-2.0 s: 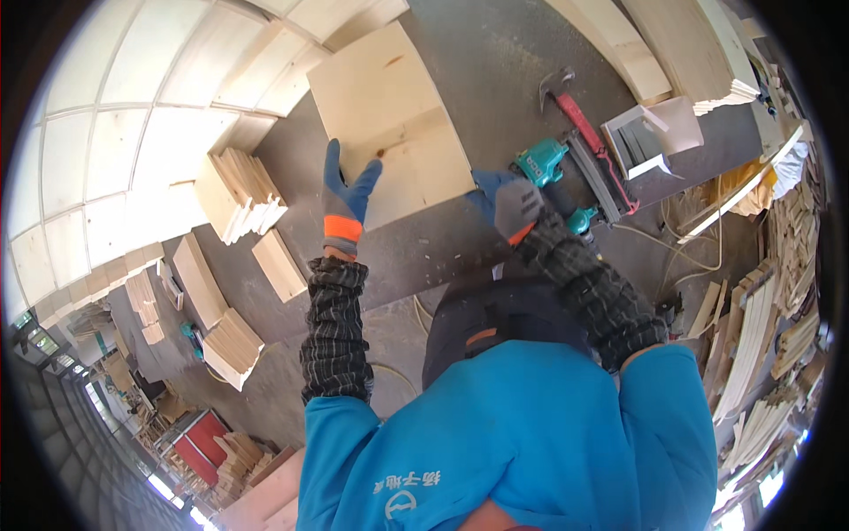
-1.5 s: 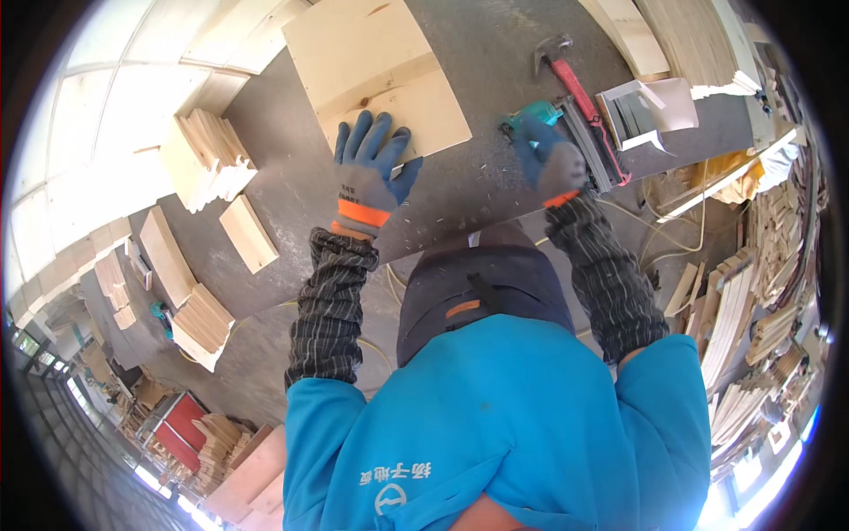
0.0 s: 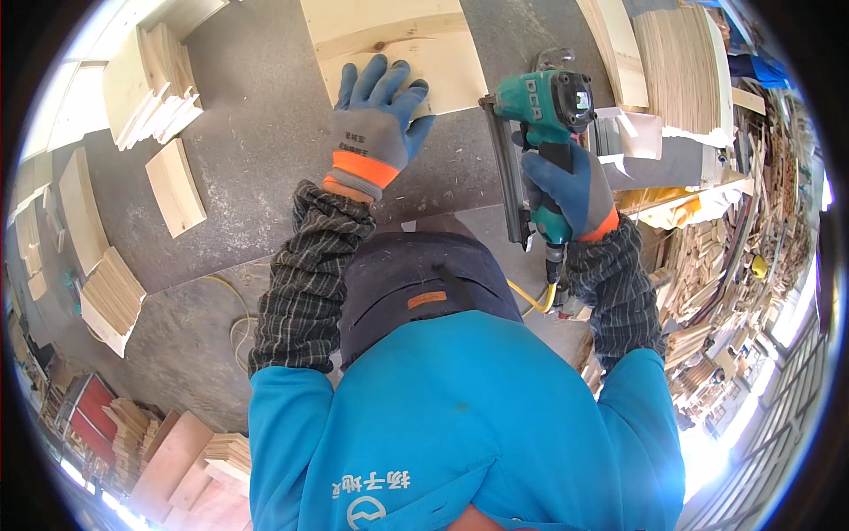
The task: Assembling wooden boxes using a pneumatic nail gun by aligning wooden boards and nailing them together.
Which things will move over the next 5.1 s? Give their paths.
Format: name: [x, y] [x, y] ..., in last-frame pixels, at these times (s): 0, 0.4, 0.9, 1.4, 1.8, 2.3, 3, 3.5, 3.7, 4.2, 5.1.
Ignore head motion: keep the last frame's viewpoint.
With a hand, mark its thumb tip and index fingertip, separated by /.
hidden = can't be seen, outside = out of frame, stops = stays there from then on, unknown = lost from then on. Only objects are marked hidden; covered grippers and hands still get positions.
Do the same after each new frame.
wooden box: [395, 46] [394, 49] [394, 51] [394, 50] [395, 53] [394, 56] [406, 58] [407, 58] [408, 58] [409, 54] [421, 56]
teal pneumatic nail gun: [541, 139] [540, 137] [530, 141] [516, 139] [516, 141] [539, 148] [509, 143] [507, 146] [513, 146] [478, 157] [567, 192]
left hand: [426, 114]/[424, 87] [428, 114]/[424, 88] [429, 113]/[426, 89] [430, 111]/[427, 87] [430, 112]/[426, 88] [388, 131]/[376, 89] [404, 132]/[397, 103] [405, 133]/[395, 104] [409, 134]/[397, 104] [406, 136]/[397, 103] [339, 128]/[351, 100]
right hand: [531, 162]/[522, 144] [530, 159]/[520, 145] [521, 167]/[512, 158] [502, 163]/[495, 153] [502, 163]/[495, 155] [529, 174]/[516, 157] [496, 169]/[488, 155] [495, 171]/[486, 159] [502, 174]/[493, 158] [470, 185]/[460, 168] [554, 212]/[550, 206]

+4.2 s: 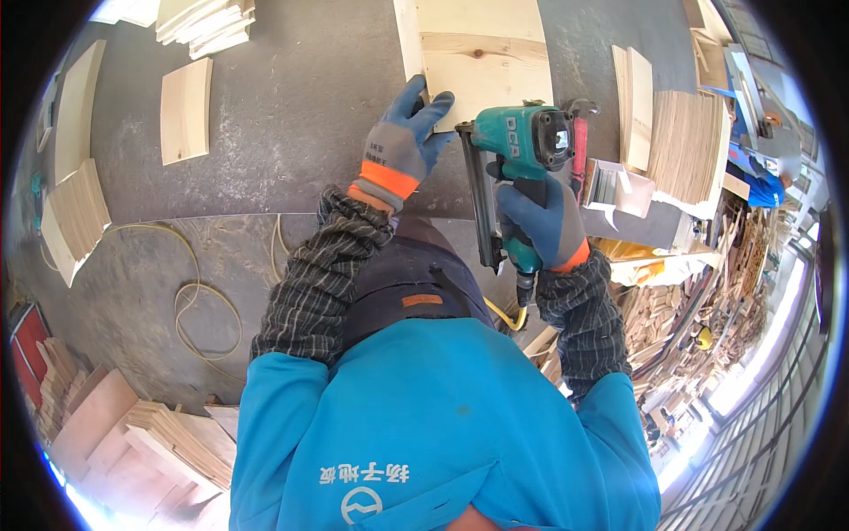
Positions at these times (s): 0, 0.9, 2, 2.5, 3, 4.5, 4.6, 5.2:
wooden box: [478, 61] [483, 67] [447, 50] [441, 47] [431, 48] stops
teal pneumatic nail gun: [517, 170] [580, 222] [565, 244] [556, 196] [509, 139] [539, 143] [544, 143] [565, 148]
left hand: [445, 133]/[451, 100] [381, 105]/[404, 83] [442, 106]/[468, 65] [413, 103]/[434, 65] stops
right hand: [508, 192]/[495, 175] [567, 235]/[563, 230] [557, 255]/[550, 253] [548, 216]/[539, 214] [495, 163]/[488, 164] [527, 160]/[516, 148] [533, 164]/[522, 151] [554, 162]/[543, 152]

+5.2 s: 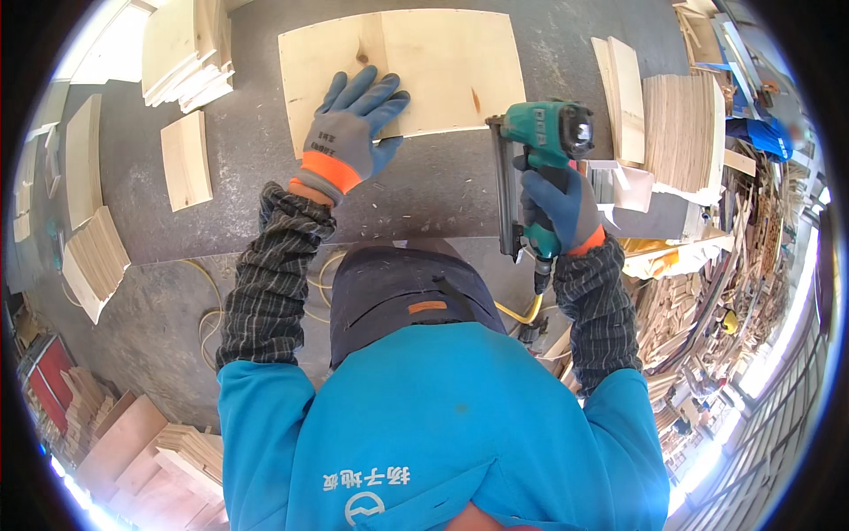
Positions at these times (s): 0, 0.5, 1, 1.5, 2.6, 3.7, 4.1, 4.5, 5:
wooden box: [401, 76] [402, 75] [402, 75] [411, 77] [448, 71] [440, 69] stops
teal pneumatic nail gun: [543, 159] [567, 160] [587, 162] [619, 221] [521, 166] [499, 154] [480, 161] [467, 161] [456, 163]
left hand: [395, 131]/[407, 96] [394, 132]/[405, 97] [393, 134]/[405, 96] [339, 151]/[317, 111] [396, 144]/[376, 106] [397, 142]/[378, 103] [398, 142]/[382, 106] stops
right hand: [532, 175]/[523, 166] [558, 173]/[548, 162] [586, 174]/[573, 165] [617, 226]/[607, 237] [512, 188]/[501, 173] [487, 176]/[481, 163] [471, 187]/[465, 173] [457, 186]/[452, 171] [447, 190]/[441, 174]

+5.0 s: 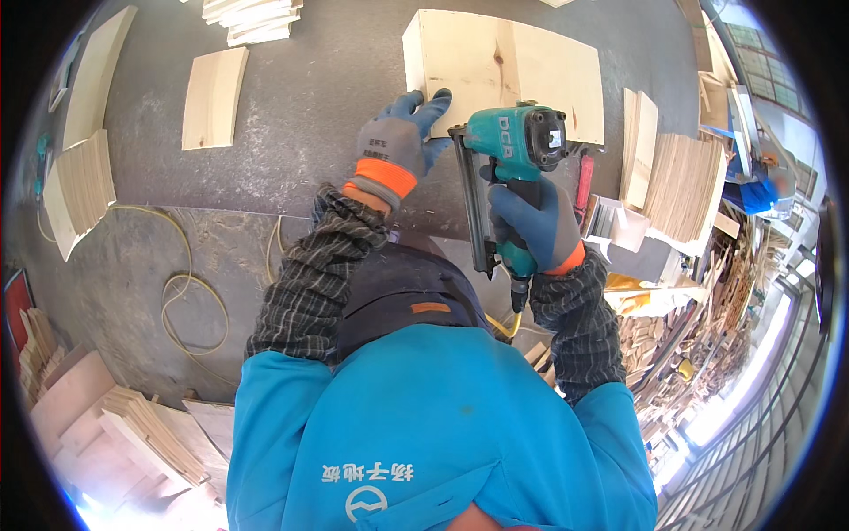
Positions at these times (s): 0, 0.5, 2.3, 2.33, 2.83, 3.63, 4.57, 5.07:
wooden box: [507, 77] [502, 78] [549, 120] [565, 121] hidden hidden hidden hidden
teal pneumatic nail gun: [511, 170] [522, 175] [554, 225] stops
left hand: [445, 139]/[446, 98] [444, 139]/[441, 99] [406, 145]/[416, 131] [419, 137]/[429, 123] [438, 110]/[423, 59] unknown
right hand: [500, 192]/[489, 177] [512, 201]/[500, 187] [665, 224]/[641, 179] [688, 231]/[662, 187] unknown

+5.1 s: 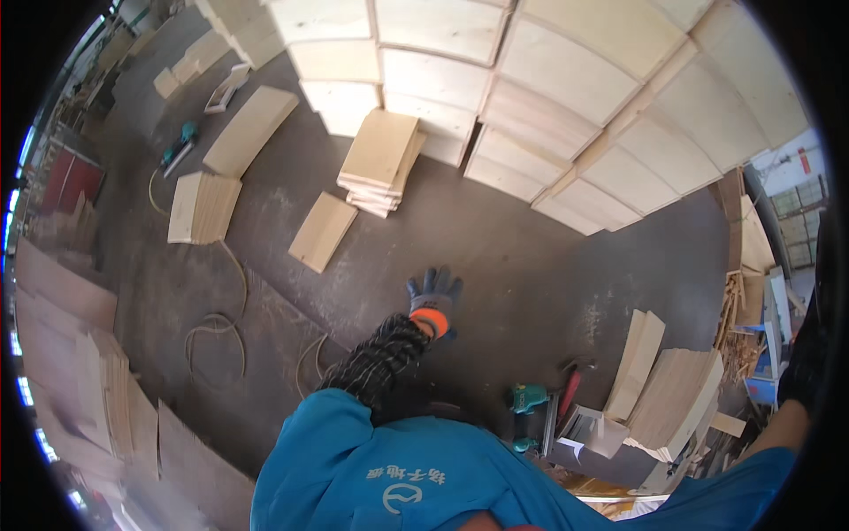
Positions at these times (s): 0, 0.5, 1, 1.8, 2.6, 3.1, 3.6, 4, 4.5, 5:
long wooden board: [638, 364] [638, 364] [638, 364] [641, 362] [525, 325] [459, 227] [438, 212] [424, 215] [414, 203] [403, 209]
small rectangular wooden board: [322, 231] [322, 231] [322, 231] [322, 231] [326, 228] [325, 243] [287, 271] [330, 283] [367, 291] [382, 303]
left hand: [456, 333]/[464, 279] [449, 335]/[456, 278] [443, 330]/[453, 275] [351, 259]/[321, 230] [336, 247]/[308, 220] [315, 255]/[316, 244] [299, 264]/[335, 255] [329, 287]/[358, 278] [369, 298]/[375, 290] [400, 307]/[402, 295]

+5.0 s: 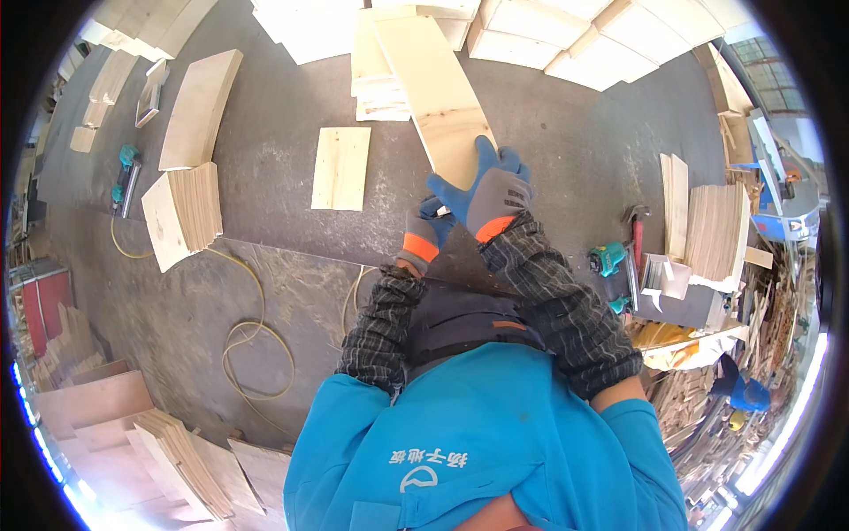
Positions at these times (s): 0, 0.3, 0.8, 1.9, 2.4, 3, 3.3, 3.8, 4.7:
long wooden board: [438, 96] [434, 107] [451, 111] [473, 103] [496, 90] [443, 115] [442, 118] [441, 119] [446, 124]
small rectangular wooden board: [442, 210] [436, 212] [461, 205] [458, 210] [466, 196] [455, 208] [453, 204] [464, 206] [466, 212]
left hand: [457, 209]/[454, 196] [451, 209]/[449, 197] [456, 215]/[456, 190] [454, 214]/[456, 200] [462, 205]/[463, 192] [448, 211]/[446, 197] [444, 213]/[439, 195] [437, 211]/[410, 176] [431, 213]/[423, 189]
right hand: [441, 187]/[488, 143] [447, 188]/[481, 145] [450, 176]/[473, 151] [514, 143]/[507, 145] [539, 163]/[525, 164] [488, 183]/[491, 180] [503, 184]/[512, 168] [495, 200]/[489, 169] [496, 207]/[486, 181]

